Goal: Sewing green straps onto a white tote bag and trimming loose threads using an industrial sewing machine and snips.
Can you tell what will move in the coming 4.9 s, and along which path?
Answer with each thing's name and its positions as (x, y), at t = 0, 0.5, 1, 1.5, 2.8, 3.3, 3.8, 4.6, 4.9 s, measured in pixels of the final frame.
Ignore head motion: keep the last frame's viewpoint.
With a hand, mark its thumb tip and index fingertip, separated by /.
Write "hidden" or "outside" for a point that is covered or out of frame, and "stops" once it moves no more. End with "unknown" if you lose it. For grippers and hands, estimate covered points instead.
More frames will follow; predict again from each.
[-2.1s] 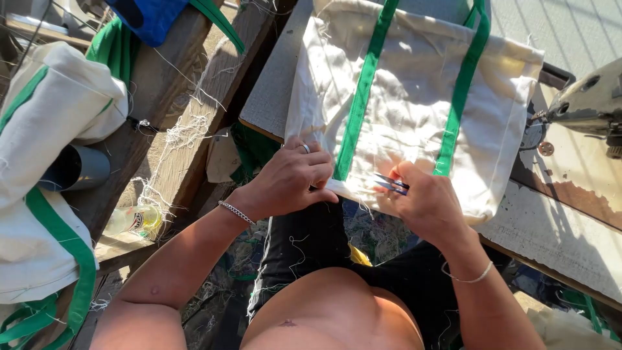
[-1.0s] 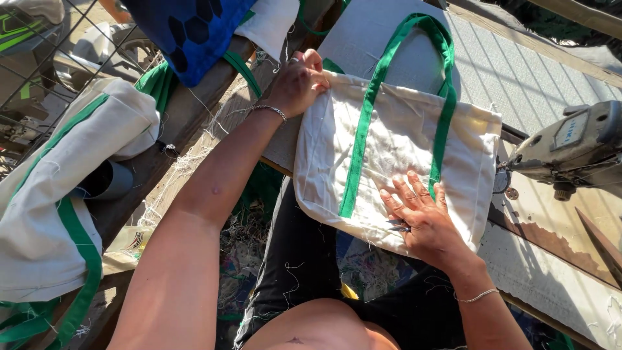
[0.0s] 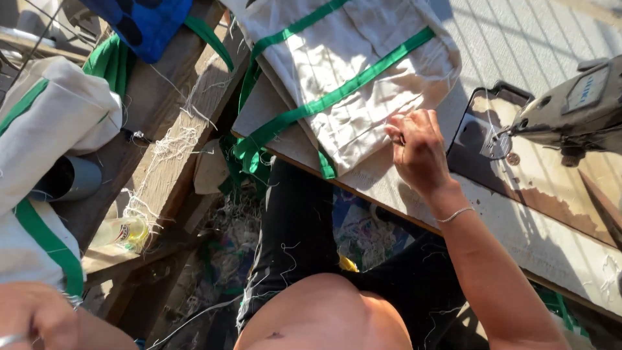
white tote bag with green straps: (350, 73) (337, 79) (339, 80) (339, 81) (346, 105) (347, 109) (344, 111) (340, 109) (333, 108)
blue thread snips: (399, 139) (394, 251) (406, 208) (418, 165) (413, 197) (388, 180) (479, 144) (412, 134) (456, 107)
left hand: (18, 343)/outside (361, 153)/(375, 135) (388, 121)/(369, 124) (233, 243)/(213, 257) (369, 158)/(361, 155) (367, 207)/(352, 155) (369, 203)/(352, 155) (336, 209)/(350, 176) (324, 209)/(342, 179)
right hand: (394, 133)/(390, 128) (388, 249)/(383, 254) outside (429, 165)/(417, 144) (389, 178)/(388, 175) (374, 174)/(376, 167) (471, 134)/(470, 140) (407, 141)/(416, 117) (464, 117)/(458, 111)

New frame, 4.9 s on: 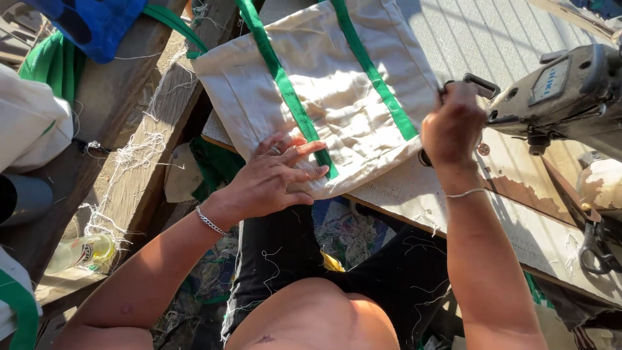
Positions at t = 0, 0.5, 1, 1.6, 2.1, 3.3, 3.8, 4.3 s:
white tote bag with green straps: (319, 97) (318, 99) (310, 95) (315, 121) (301, 138) (319, 128) stops
blue thread snips: (442, 92) (462, 104) (445, 95) (425, 86) (379, 73) (436, 175) (428, 193) (460, 220)
left hand: (314, 204)/(331, 171) (313, 205)/(330, 171) (313, 206)/(331, 172) (291, 188)/(285, 186) (311, 137)/(310, 89) (382, 197)/(412, 129) (398, 142)/(406, 127) (392, 132)/(401, 127)
right hand: (450, 102)/(444, 97) (437, 103)/(435, 101) (407, 83)/(403, 92) (406, 87)/(401, 108) (377, 80)/(372, 81) (412, 176)/(431, 160) (410, 187)/(412, 180) (449, 226)/(469, 230)

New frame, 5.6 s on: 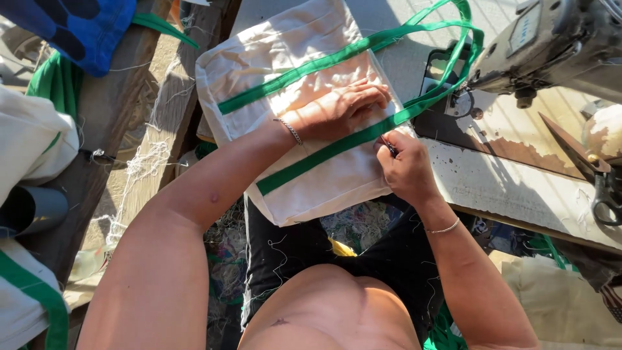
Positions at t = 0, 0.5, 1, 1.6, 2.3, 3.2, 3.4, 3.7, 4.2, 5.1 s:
white tote bag with green straps: (301, 112) (304, 109) (304, 110) (312, 101) (271, 11) (308, 114) (300, 74) (312, 52) (336, 68) (352, 78)
blue thread snips: (389, 147) (394, 144) (374, 145) (408, 177) (500, 184) (354, 201) (355, 162) (356, 107) (390, 108) (355, 147)
left hand: (378, 114)/(387, 109) (368, 137)/(365, 140) (364, 135)/(364, 134) (395, 181)/(396, 139) (291, 31)/(320, 14) (248, 133)/(252, 96) (267, 127)/(259, 96) (350, 177)/(364, 145) (297, 170)/(299, 170) (189, 114)/(178, 124)
right hand: (383, 147)/(381, 151) (377, 141)/(387, 146) (384, 160)/(385, 156) (411, 179)/(407, 175) (487, 178)/(504, 165) (364, 204)/(349, 169) (382, 97)/(365, 79) (352, 109)/(346, 86) (383, 109)/(374, 89) (348, 148)/(330, 127)

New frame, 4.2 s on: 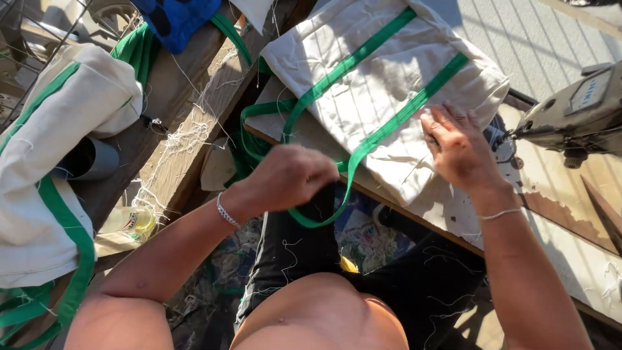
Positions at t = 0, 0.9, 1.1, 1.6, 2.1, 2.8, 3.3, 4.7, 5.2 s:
white tote bag with green straps: (389, 92) (397, 105) (393, 102) (401, 102) (405, 109) (372, 123) (381, 127) (367, 116) (366, 117)
blue thread snips: (432, 141) (391, 170) (394, 173) (394, 173) (395, 171) hidden hidden (432, 199) (305, 213)
left hand: (335, 181)/(336, 181) (239, 105)/(227, 113) (253, 105)/(234, 120) (226, 143)/(212, 157) (302, 172)/(310, 163) (198, 206)/(197, 208) (416, 114)/(423, 77) (257, 184)/(261, 187) (300, 187)/(306, 172)
right hand: (426, 140)/(421, 120) (382, 170)/(370, 146) (385, 169)/(372, 147) (382, 168)/(372, 147) (382, 167)/(376, 146) (444, 121)/(446, 118) (490, 214)/(477, 209) (426, 194)/(426, 168) (295, 215)/(320, 193)

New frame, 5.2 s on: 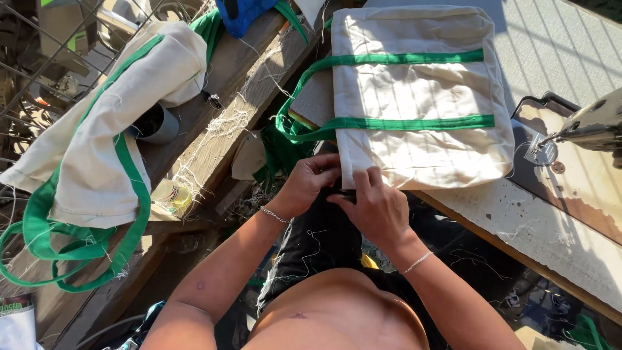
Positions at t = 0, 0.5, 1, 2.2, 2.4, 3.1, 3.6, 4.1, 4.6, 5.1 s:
white tote bag with green straps: (420, 97) (416, 99) (434, 90) (428, 99) (430, 95) (430, 95) (430, 95) (411, 100) (467, 124) (405, 121)
blue thread snips: (344, 193) (379, 181) (422, 166) (460, 168) (556, 187) (586, 201) (606, 209) (621, 232) stops
left hand: (341, 169)/(348, 156) (361, 167)/(363, 164) (396, 160)/(398, 160) (368, 175)/(352, 186) (322, 110)/(325, 99) (266, 139)/(261, 147) (278, 92)/(275, 101) (280, 186)/(279, 178) (403, 38)/outside outside
right hand: (333, 195)/(360, 176) (382, 175)/(375, 179) (416, 170)/(428, 157) (449, 182)/(464, 184) (542, 197)/(557, 196) unknown

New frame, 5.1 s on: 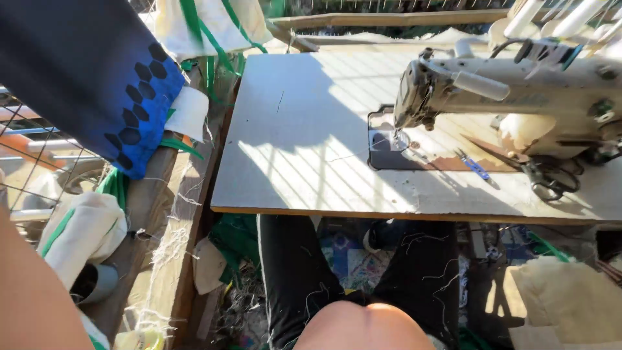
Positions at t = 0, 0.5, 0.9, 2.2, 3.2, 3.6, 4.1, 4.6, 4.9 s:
white tote bag with green straps: (271, 176) (278, 179) (295, 162) (287, 145) (277, 157) (287, 154) (289, 156) (299, 158) (303, 157)
left hand: (200, 70)/(195, 31) (212, 184)/(215, 185) (290, 221)/(287, 175) (231, 50)/(231, 34) (278, 122)/(267, 103) (285, 119)/(272, 99) (218, 151)/(214, 150) (202, 128)/(203, 130) (202, 165)/(208, 148)

